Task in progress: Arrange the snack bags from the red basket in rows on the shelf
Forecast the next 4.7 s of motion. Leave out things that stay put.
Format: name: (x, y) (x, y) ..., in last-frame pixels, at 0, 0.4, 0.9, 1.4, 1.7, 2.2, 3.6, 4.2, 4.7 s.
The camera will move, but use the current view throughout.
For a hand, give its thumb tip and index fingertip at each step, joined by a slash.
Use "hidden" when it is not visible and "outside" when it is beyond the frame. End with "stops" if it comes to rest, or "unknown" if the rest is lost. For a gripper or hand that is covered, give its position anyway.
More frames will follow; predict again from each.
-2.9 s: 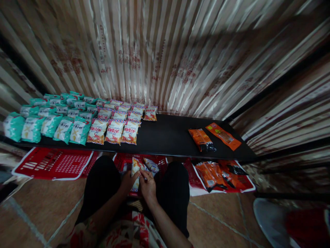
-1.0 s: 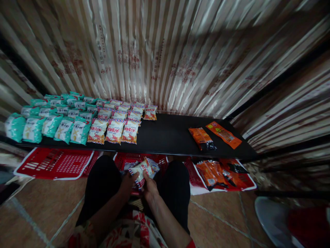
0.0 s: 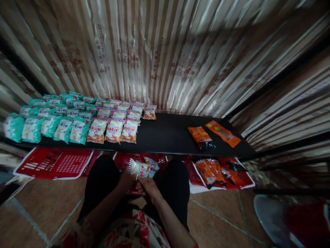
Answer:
white snack bag with striped edges: (139, 169) (139, 170) (140, 174) (145, 168) (149, 163) (151, 157) (153, 133) (154, 128) (153, 121)
left hand: (136, 176)/(137, 169) (135, 176)/(136, 171) (136, 177)/(142, 170) (142, 163)/(139, 157) (147, 170)/(145, 163) (149, 168)/(148, 158) (148, 140)/(147, 137) (148, 140)/(148, 132) (149, 135)/(149, 127)
right hand: (137, 175)/(138, 185) (139, 177)/(145, 177) (139, 181)/(141, 167) (143, 170)/(146, 163) (148, 161)/(149, 160) (151, 154)/(151, 153) (155, 137)/(155, 135) (156, 131)/(156, 129) (155, 125)/(157, 122)

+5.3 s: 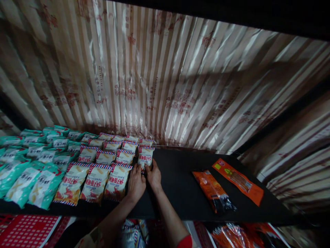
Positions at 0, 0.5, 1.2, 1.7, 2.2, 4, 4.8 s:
left hand: (140, 177)/(141, 166) (140, 176)/(140, 165) (141, 182)/(143, 169) (143, 239)/(152, 233) (143, 247)/(146, 232) outside outside
right hand: (147, 164)/(151, 158) (146, 164)/(151, 157) (147, 166)/(151, 160) (153, 226)/(149, 219) (144, 239)/(143, 232) unknown

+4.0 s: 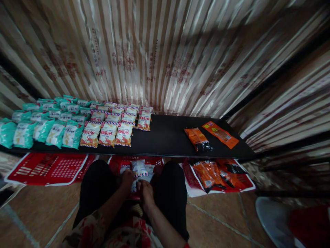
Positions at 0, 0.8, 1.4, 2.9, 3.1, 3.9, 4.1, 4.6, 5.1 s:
left hand: (136, 171)/(134, 174) (131, 182)/(128, 181) (133, 175)/(131, 179) (136, 172)/(138, 177) (138, 171)/(138, 177) (143, 189)/(143, 176) (145, 200)/(143, 175) (138, 188)/(138, 172) (134, 180)/(134, 169)

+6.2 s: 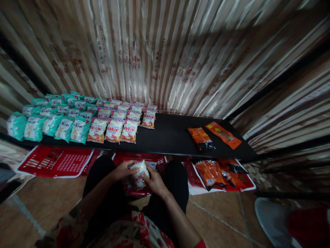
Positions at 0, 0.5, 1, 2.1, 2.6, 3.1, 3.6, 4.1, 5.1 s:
white snack bag with striped edges: (139, 174) (142, 169) (146, 163) (151, 155) (152, 145) (152, 137) (153, 132) (150, 127) (148, 125)
left hand: (139, 170)/(139, 166) (141, 162)/(141, 159) (144, 169)/(144, 164) (150, 162)/(147, 156) (149, 151)/(147, 146) (146, 144)/(145, 140) (146, 143)/(146, 136) (145, 142)/(147, 133) (145, 140)/(147, 130)
right hand: (142, 175)/(141, 169) (146, 167)/(145, 165) (150, 161)/(149, 161) (153, 161)/(154, 153) (154, 150)/(154, 144) (154, 143)/(155, 138) (155, 137)/(155, 133) (152, 132)/(153, 128) (157, 126)/(156, 125)

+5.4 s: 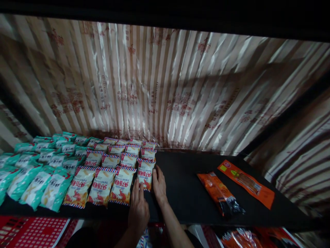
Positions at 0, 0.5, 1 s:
right hand: (155, 170)/(156, 166) (154, 169)/(154, 164) (161, 164)/(158, 159)

